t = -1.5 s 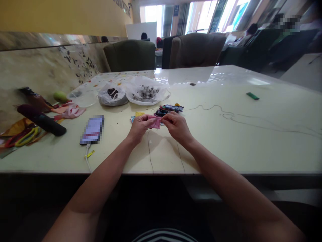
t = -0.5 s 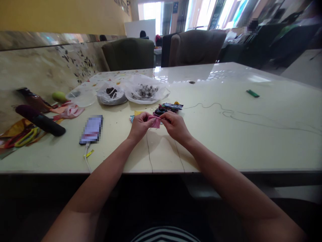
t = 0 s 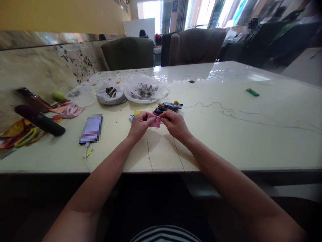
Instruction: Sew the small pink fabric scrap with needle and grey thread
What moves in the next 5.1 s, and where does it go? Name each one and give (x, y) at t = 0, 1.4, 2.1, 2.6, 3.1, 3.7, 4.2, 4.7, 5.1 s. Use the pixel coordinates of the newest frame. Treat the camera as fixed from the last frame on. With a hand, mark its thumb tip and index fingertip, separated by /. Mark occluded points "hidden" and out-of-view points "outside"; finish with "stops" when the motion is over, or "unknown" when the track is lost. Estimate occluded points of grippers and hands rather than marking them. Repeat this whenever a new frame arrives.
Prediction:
small pink fabric scrap: (156, 121) (157, 125) (157, 124) (151, 120) (150, 119) (147, 117) (147, 118) (148, 118) (157, 123)
sewing needle: (158, 116) (157, 118) (154, 121) (190, 122) (229, 122) (191, 161) (175, 139) (165, 125) (160, 118)
grey sewing thread: (177, 149) (176, 151) (169, 152) (184, 149) (195, 146) (174, 139) (176, 145) (177, 149) (178, 152)
left hand: (157, 118)/(155, 118) (160, 120)/(157, 123) (160, 127)/(157, 127) (153, 117)/(149, 120) (151, 115)/(149, 117) (149, 113)/(148, 115) (148, 113)/(147, 116) (151, 114)/(151, 116) (159, 118)/(157, 120)

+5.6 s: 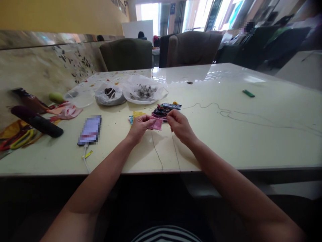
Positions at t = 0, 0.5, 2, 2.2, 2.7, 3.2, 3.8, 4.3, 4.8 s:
small pink fabric scrap: (157, 124) (157, 124) (158, 125) (159, 125) (159, 127) (159, 127) (158, 130) (151, 122) (151, 121)
sewing needle: (166, 118) (161, 120) (161, 120) (161, 120) (160, 122) (160, 120) (158, 123) hidden hidden
grey sewing thread: (176, 151) (176, 153) (175, 153) (175, 153) (174, 153) (171, 153) (160, 160) hidden hidden
left hand: (158, 120)/(156, 120) (159, 120)/(158, 120) (160, 121)/(157, 121) (160, 121)/(158, 121) (161, 122)/(159, 123) (161, 122)/(159, 124) (161, 126)/(157, 127) (151, 118)/(149, 120) (151, 117)/(148, 119)
right hand: (166, 116)/(168, 120) (162, 121)/(162, 125) (162, 121)/(161, 124) (163, 122)/(160, 123) (161, 123)/(161, 124) (162, 122)/(161, 121) (163, 122)/(162, 126) unknown

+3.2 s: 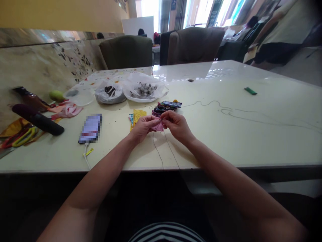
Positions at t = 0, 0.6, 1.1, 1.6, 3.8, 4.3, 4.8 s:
small pink fabric scrap: (159, 125) (158, 128) (151, 120) (151, 119) (142, 115) (153, 118) (154, 119)
grey sewing thread: (172, 151) (160, 158) hidden hidden hidden (178, 151) (175, 149)
left hand: (162, 119)/(160, 122) (161, 124)/(158, 125) (151, 116)/(149, 118) (151, 115)/(149, 117) (142, 110)/(141, 112) (152, 113)/(152, 114) (153, 114)/(153, 116)

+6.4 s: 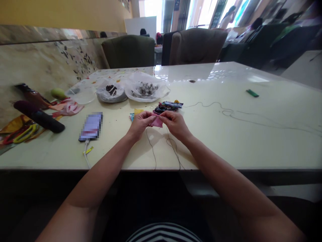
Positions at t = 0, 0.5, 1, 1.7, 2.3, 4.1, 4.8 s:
small pink fabric scrap: (157, 121) (158, 121) (158, 121) (157, 122) (156, 120) (148, 116) (147, 115)
sewing needle: (159, 116) (159, 115) (159, 116) (159, 116) (161, 114) (213, 117) hidden
grey sewing thread: (175, 149) (175, 150) (175, 150) (175, 149) (174, 150) (188, 139) hidden
left hand: (158, 116)/(155, 117) (159, 117)/(155, 118) (159, 117)/(157, 118) (159, 117)/(157, 118) (158, 116)/(156, 116) (146, 112)/(145, 113) (145, 111)/(144, 113)
right hand: (159, 117)/(159, 121) (160, 117)/(161, 122) (159, 117)/(160, 121) (158, 116)/(159, 119) (160, 116)/(162, 118) (215, 115)/(212, 120) unknown

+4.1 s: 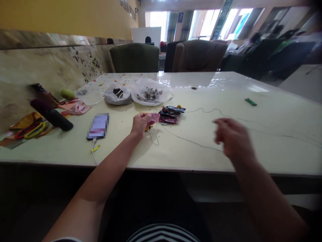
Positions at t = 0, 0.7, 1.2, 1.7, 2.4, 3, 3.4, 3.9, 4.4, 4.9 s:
small pink fabric scrap: (153, 118) (152, 118) (152, 117) (155, 119) (162, 123) (165, 125) stops
sewing needle: (214, 122) hidden hidden (188, 143) (175, 128) (167, 120) stops
grey sewing thread: (190, 141) hidden hidden (157, 151) (172, 153) (183, 155) stops
left hand: (152, 114)/(151, 116) (150, 114)/(150, 115) (150, 114)/(148, 116) (153, 115)/(154, 115) (162, 119)/(160, 120) (165, 122)/(164, 122) stops

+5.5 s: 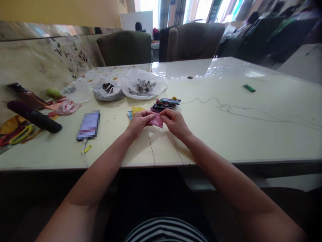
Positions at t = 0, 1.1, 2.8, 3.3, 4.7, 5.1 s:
small pink fabric scrap: (157, 121) (158, 122) (147, 114) (146, 112) (144, 112) (148, 114)
sewing needle: (158, 114) (159, 115) hidden (202, 118) hidden (153, 105)
grey sewing thread: (178, 150) (177, 148) hidden (184, 138) (145, 155) (168, 143)
left hand: (158, 116)/(157, 115) (158, 116)/(158, 117) (146, 111)/(144, 112) (144, 109)/(143, 110) (141, 108)/(140, 110) (146, 108)/(145, 109)

